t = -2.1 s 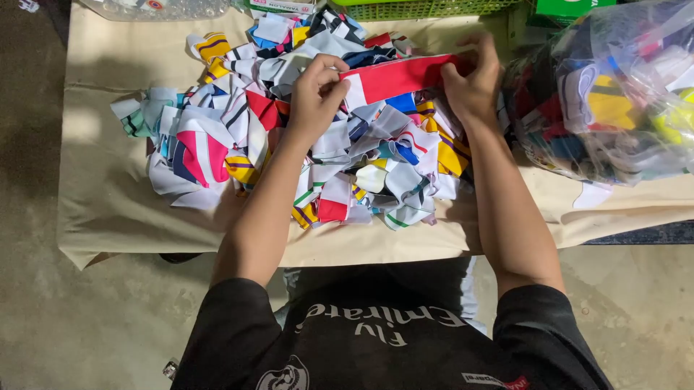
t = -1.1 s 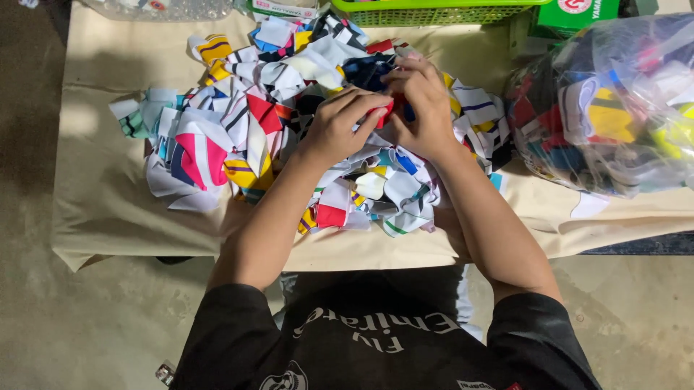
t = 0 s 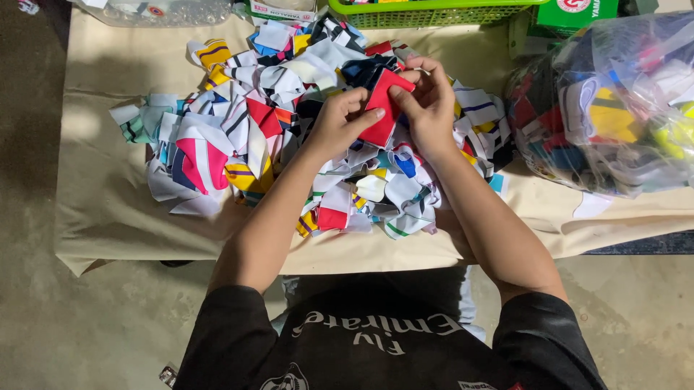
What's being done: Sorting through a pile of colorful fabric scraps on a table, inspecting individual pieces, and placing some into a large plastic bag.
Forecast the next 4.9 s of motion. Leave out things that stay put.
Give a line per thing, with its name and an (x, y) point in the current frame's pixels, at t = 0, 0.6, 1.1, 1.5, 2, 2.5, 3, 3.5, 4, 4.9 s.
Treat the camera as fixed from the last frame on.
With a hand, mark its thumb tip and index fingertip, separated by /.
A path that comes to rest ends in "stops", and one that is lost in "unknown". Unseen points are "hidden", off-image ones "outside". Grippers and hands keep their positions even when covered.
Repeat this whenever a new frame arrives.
red fabric strip with white end: (385, 106) (376, 104) (378, 107) (380, 113) (379, 98) (382, 109) (374, 102) (466, 149) outside outside
left hand: (383, 113)/(380, 115) (380, 102)/(378, 89) (377, 110)/(378, 95) (363, 94)/(370, 92) (371, 104)/(373, 92) (369, 106)/(370, 97) (374, 113)/(369, 95) (384, 125)/(386, 114) (390, 120)/(393, 114) (476, 112)/(492, 93)
right hand: (392, 88)/(407, 68) (381, 90)/(382, 97) (384, 100)/(379, 94) (389, 101)/(374, 105) (386, 101)/(383, 90) (382, 103)/(374, 96) (376, 114)/(377, 94) (481, 178)/(503, 145) outside (479, 189)/(492, 217)

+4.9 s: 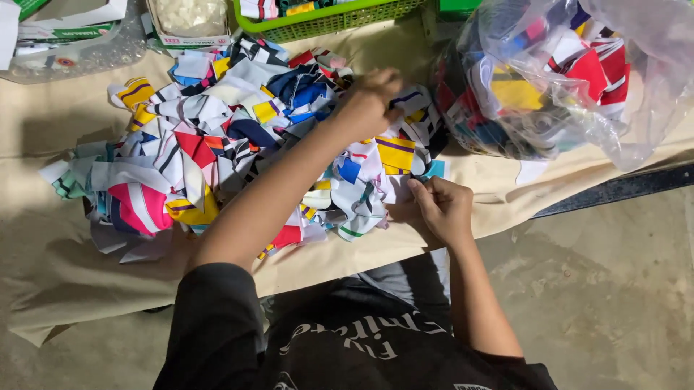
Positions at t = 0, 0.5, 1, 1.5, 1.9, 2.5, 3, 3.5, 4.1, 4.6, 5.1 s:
white fabric strip with purple stripe: (408, 101) (302, 100) (303, 135) (299, 129) (342, 117) (318, 150) (324, 150) (308, 139) (314, 145) (335, 91) (309, 124)
left hand: (399, 108)/(408, 88) (268, 75)/(272, 94) (281, 115)/(284, 116) (286, 119)/(288, 123) (299, 144)/(300, 158) (305, 147)/(313, 118) (310, 134)/(301, 117) (231, 112)/(219, 114) (296, 127)/(258, 103) (295, 126)/(273, 116) (277, 118)/(283, 112)
right hand: (413, 182)/(431, 205) (401, 194)/(411, 201) (330, 146)/(330, 119) (307, 122)/(312, 134) (380, 74)/(371, 65) (311, 125)/(308, 128) (324, 127)/(316, 126) (335, 144)/(333, 138) (297, 116)/(269, 75) (333, 98)/(321, 84) (311, 131)/(291, 114)

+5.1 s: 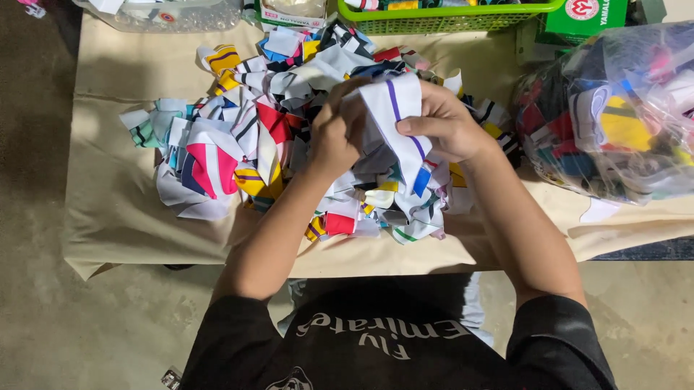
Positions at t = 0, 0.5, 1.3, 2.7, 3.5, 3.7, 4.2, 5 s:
white fabric strip with purple stripe: (393, 119) (375, 135) (367, 115) (397, 153) (385, 133) (401, 139) (390, 141) (387, 130)
left hand: (364, 107)/(372, 102) (363, 102)/(359, 117) (344, 99)/(344, 104) (387, 127)/(387, 124) (371, 109)/(362, 120) (387, 123)/(401, 105) (385, 125)/(389, 126) (383, 124)/(373, 128)
right hand: (397, 126)/(381, 106) (371, 138)/(368, 128) (380, 134)/(385, 143) (391, 142)/(388, 142) (395, 129)/(397, 137) (387, 135)/(388, 144) (392, 135)/(394, 142) (420, 131)/(421, 129)

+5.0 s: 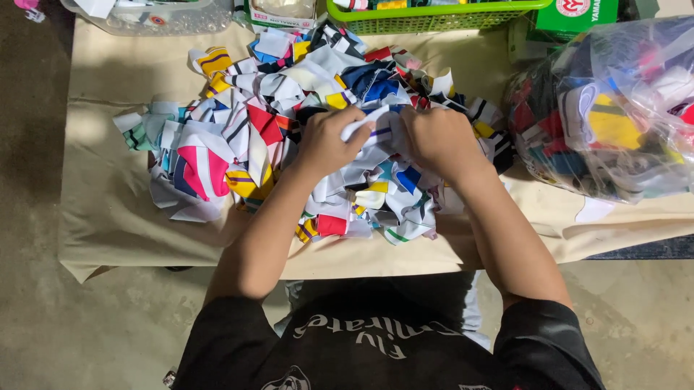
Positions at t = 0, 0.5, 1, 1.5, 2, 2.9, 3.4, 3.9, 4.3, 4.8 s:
white fabric strip with purple stripe: (377, 129) (374, 125) (382, 120) (393, 118) (387, 120) (379, 123) (391, 116) (394, 97) (373, 96) (390, 82)
left hand: (372, 124)/(363, 128) (358, 108)/(353, 116) (360, 100)/(354, 105) (392, 114)/(390, 115) (391, 117)/(386, 109) (395, 122)/(380, 120) (392, 120)/(384, 117) (332, 114)/(330, 116) (308, 89)/(304, 91) (320, 88)/(315, 86)
right hand: (411, 129)/(413, 127) (394, 117)/(394, 120) (402, 105)/(411, 109) (397, 102)/(401, 106) (395, 105)/(392, 111) (387, 128)/(386, 119) (411, 86)/(409, 94) (479, 56)/(474, 72) (438, 88)/(436, 83) (475, 59)/(473, 56)

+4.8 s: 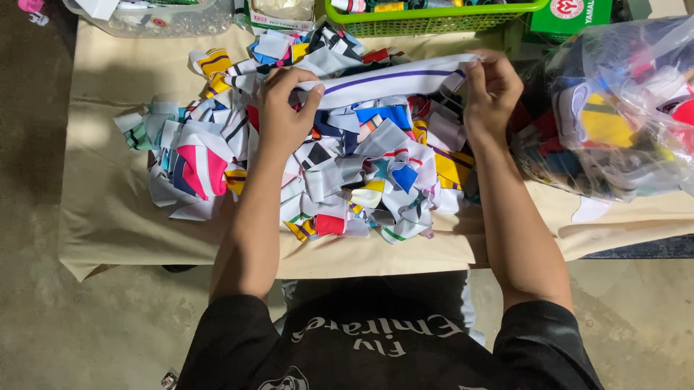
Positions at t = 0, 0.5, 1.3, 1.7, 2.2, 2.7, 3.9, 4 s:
white fabric strip with purple stripe: (388, 80) (396, 82) (364, 77) (350, 82) (371, 95) (379, 97) (406, 120) (398, 118)
left hand: (319, 85)/(314, 84) (328, 106)/(328, 94) (283, 63)/(286, 65) (271, 59)/(274, 63) (358, 93)/(360, 87) (350, 47)/(353, 48) (411, 114)/(413, 114) (400, 94)/(403, 93)
right hand: (472, 58)/(470, 55) (483, 47)/(475, 61) (448, 63)/(446, 74) (449, 65)/(447, 71) (414, 113)/(407, 66) (409, 147)/(393, 131) (403, 139)/(400, 102) (406, 149)/(399, 136)

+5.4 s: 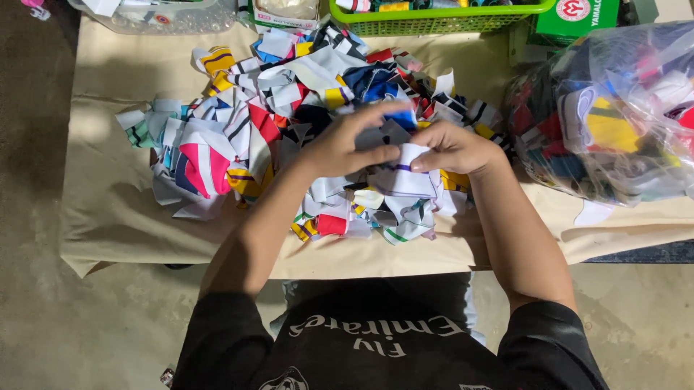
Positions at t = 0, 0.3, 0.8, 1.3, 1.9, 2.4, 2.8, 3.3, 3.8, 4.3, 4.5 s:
white fabric strip with purple stripe: (408, 169) (401, 144) (381, 116) (380, 114) (380, 111) (398, 145) (392, 140) (377, 110) (382, 112) (375, 120) (378, 117)
left hand: (398, 149)/(412, 112) (386, 143)/(394, 140) (377, 109)/(369, 99) (388, 120)/(386, 121) (405, 132)/(403, 128) (377, 146)/(389, 135) (378, 137)/(384, 138) (367, 108)/(371, 104) (366, 106)/(372, 108) (373, 111)/(381, 114) (370, 107)/(376, 109)
right hand: (412, 164)/(397, 164) (414, 139)/(404, 143) (390, 117)/(389, 122) (396, 125)/(385, 123) (404, 104)/(399, 125) (402, 140)/(393, 145) (405, 129)/(397, 135) (395, 117)/(385, 79) (415, 95)/(408, 105) (397, 115)/(381, 107) (406, 104)/(394, 105)

